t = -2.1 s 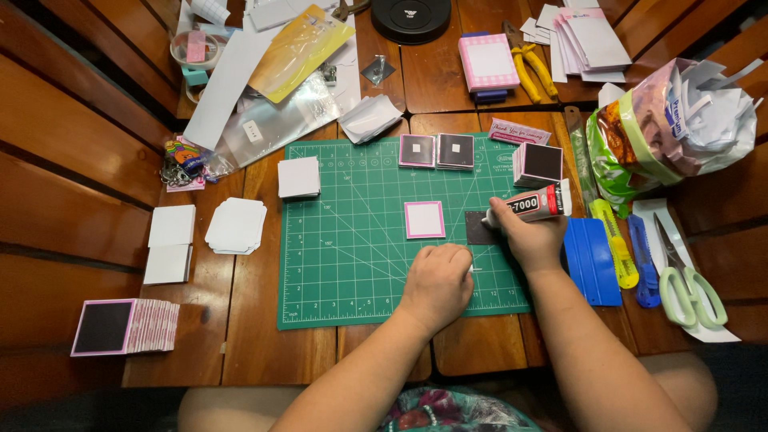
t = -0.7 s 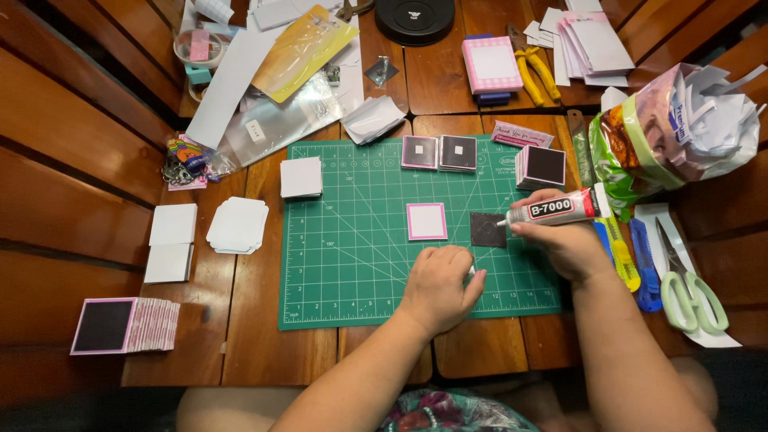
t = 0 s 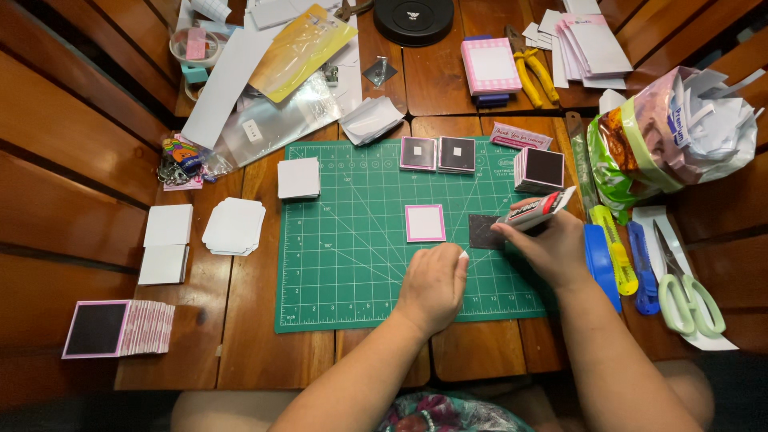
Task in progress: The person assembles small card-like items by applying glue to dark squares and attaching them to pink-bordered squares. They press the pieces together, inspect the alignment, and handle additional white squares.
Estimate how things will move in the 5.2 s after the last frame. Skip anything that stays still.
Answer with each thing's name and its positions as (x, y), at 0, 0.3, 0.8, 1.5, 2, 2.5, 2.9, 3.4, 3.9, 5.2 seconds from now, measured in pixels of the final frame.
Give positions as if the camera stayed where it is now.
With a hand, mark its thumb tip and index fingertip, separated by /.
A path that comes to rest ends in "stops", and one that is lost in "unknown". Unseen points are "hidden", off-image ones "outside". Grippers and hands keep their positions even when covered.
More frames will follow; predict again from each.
B-7000 glue tube: (538, 210) (538, 211) (537, 206) (560, 197) (562, 190) (561, 189) (560, 189) (557, 189) (577, 191) (580, 193)
small white glue cap: (463, 254) (464, 252) (459, 247) (506, 205) (515, 197) (512, 197) (508, 196) stops
left hand: (463, 260)/(460, 272) (465, 257)/(464, 256) (459, 251)/(463, 242) (501, 204)/(497, 208) (512, 196)/(508, 203) (506, 195)/(501, 206) stops
right hand: (494, 229)/(511, 211) (496, 231)/(511, 214) (496, 220)/(513, 206) (576, 185)/(540, 184) (568, 182)/(539, 176) (563, 183)/(537, 176) (558, 182)/(533, 176) (554, 183)/(529, 178) (557, 185)/(538, 179) (558, 185)/(539, 178)

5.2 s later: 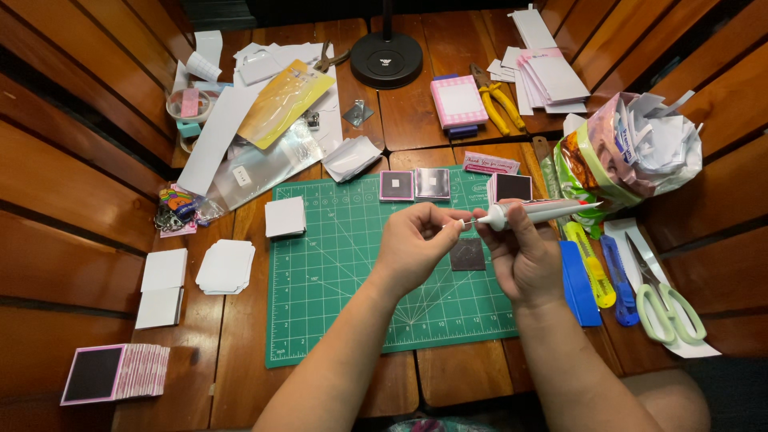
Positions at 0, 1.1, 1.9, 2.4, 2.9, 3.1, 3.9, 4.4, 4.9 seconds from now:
B-7000 glue tube: (538, 212) (535, 216) (517, 225) (527, 228) (567, 254) (594, 267) (576, 269) stops
small white glue cap: (460, 223) (455, 227) hidden hidden (515, 268) (555, 304) (598, 316) stops
dark magnet square: (467, 254) (467, 254) (467, 254) (467, 254) (467, 254) (469, 256) (481, 242) (461, 253) (465, 249)
left hand: (464, 223)/(459, 231) (459, 229)/(455, 227) (473, 227)/(457, 224) (477, 222)/(471, 245) (504, 267)/(497, 244) (479, 277)/(471, 236) (485, 264)/(469, 234) (467, 261)/(459, 226) (426, 262)/(410, 217)
right hand: (517, 207)/(501, 202) (513, 210)/(506, 207) (501, 218)/(486, 211) (508, 223)/(495, 212) (551, 247)/(538, 240) (566, 272)/(572, 251) (580, 273)/(603, 251) (455, 283)/(467, 247) (469, 280)/(474, 245)

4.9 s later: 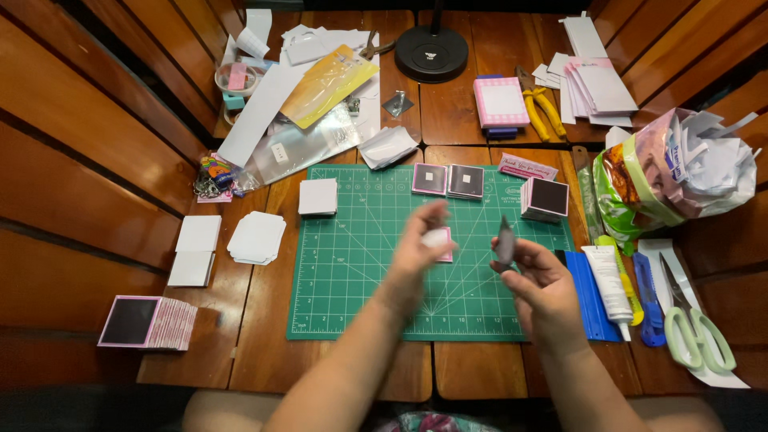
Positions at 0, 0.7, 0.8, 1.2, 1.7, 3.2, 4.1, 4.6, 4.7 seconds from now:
dark magnet square: (505, 244) (542, 268) (539, 270) (497, 253) (443, 236) stops
left hand: (463, 252)/(448, 208) (437, 263)/(424, 232) (437, 250)/(431, 232) (422, 234)/(429, 226) (424, 240)/(433, 209) stops
right hand: (499, 277)/(508, 244) (540, 296)/(535, 266) (539, 299)/(535, 269) (495, 283)/(508, 247) (454, 255)/(453, 225) (458, 258)/(451, 219) stops

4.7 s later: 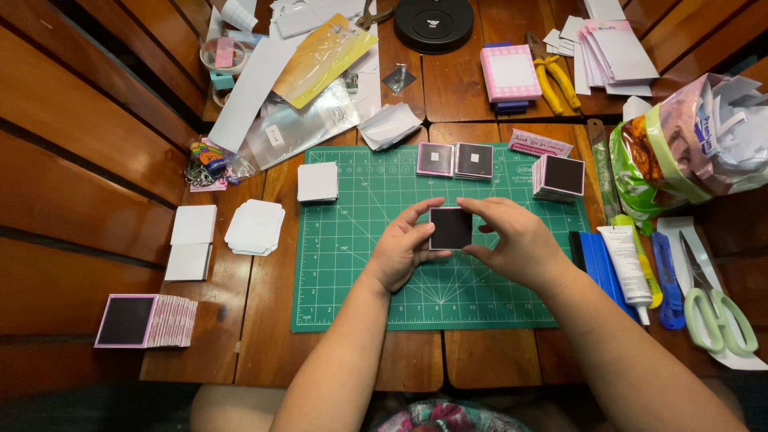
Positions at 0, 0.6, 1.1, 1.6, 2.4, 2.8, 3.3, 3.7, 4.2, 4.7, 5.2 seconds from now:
left hand: (433, 225)/(440, 199) (433, 225)/(441, 200) (434, 226)/(441, 200) (434, 225)/(441, 200) (434, 226)/(441, 200) (433, 226)/(441, 201) (431, 227)/(440, 202) (431, 227)/(440, 202) (431, 227)/(439, 202) (444, 226)/(445, 207) (443, 220)/(442, 217)
right hand: (466, 249)/(460, 202) (466, 248)/(460, 201) (465, 250)/(460, 201) (465, 249)/(461, 201) (465, 250)/(461, 207) (464, 249)/(460, 207) (464, 249)/(461, 208) (463, 250)/(459, 210) (481, 209)/(475, 200) (467, 215)/(464, 215) (451, 218)/(452, 216)

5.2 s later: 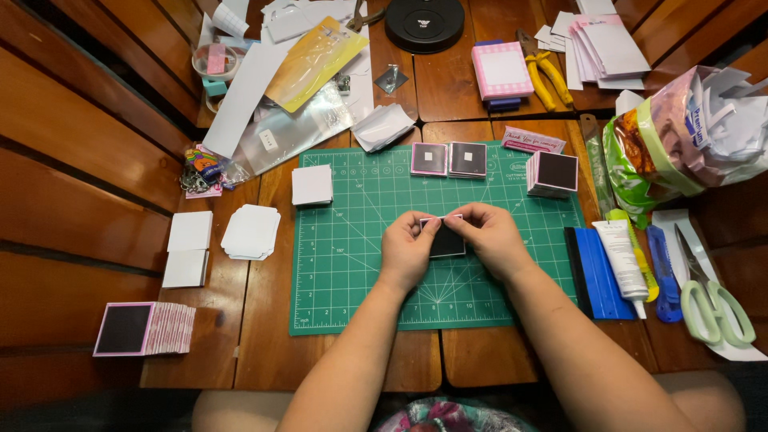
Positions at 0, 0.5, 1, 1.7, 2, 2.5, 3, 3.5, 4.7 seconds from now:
dark magnet square: (445, 238) (450, 235) (452, 226) (452, 227) (455, 226) (451, 223) (449, 228) stops
pink-bordered white square card: (445, 238) (450, 235) (452, 226) (452, 227) (455, 226) (451, 223) (449, 228) stops
left hand: (437, 220)/(437, 217) (442, 224)/(440, 213) (452, 242)/(437, 204) (449, 246)/(434, 198) (449, 246)/(432, 199) (439, 237)/(432, 199) (433, 226)/(434, 206) stops
right hand: (444, 218)/(446, 216) (457, 213)/(455, 215) (459, 238)/(458, 227) (462, 245)/(461, 226) (460, 245)/(461, 225) (467, 238)/(463, 215) (446, 238)/(453, 219) (447, 243)/(450, 219) (441, 245)/(449, 223)

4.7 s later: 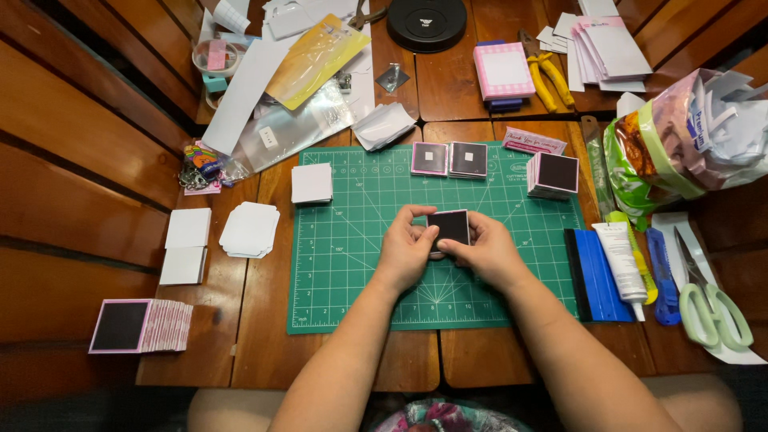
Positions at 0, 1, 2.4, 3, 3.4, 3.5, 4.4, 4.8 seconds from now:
left hand: (433, 228)/(431, 209) (441, 243)/(430, 205) (422, 237)/(409, 194) (416, 214)/(417, 218) (443, 235)/(416, 186) (445, 236)/(418, 186) (436, 236)/(423, 197) (439, 236)/(431, 211)
right hand: (440, 245)/(448, 222) (458, 237)/(450, 219) (464, 235)/(456, 218) (465, 232)/(459, 216) (452, 233)/(452, 219) (452, 226)/(451, 219) (455, 219)/(451, 224) (463, 215)/(455, 223)

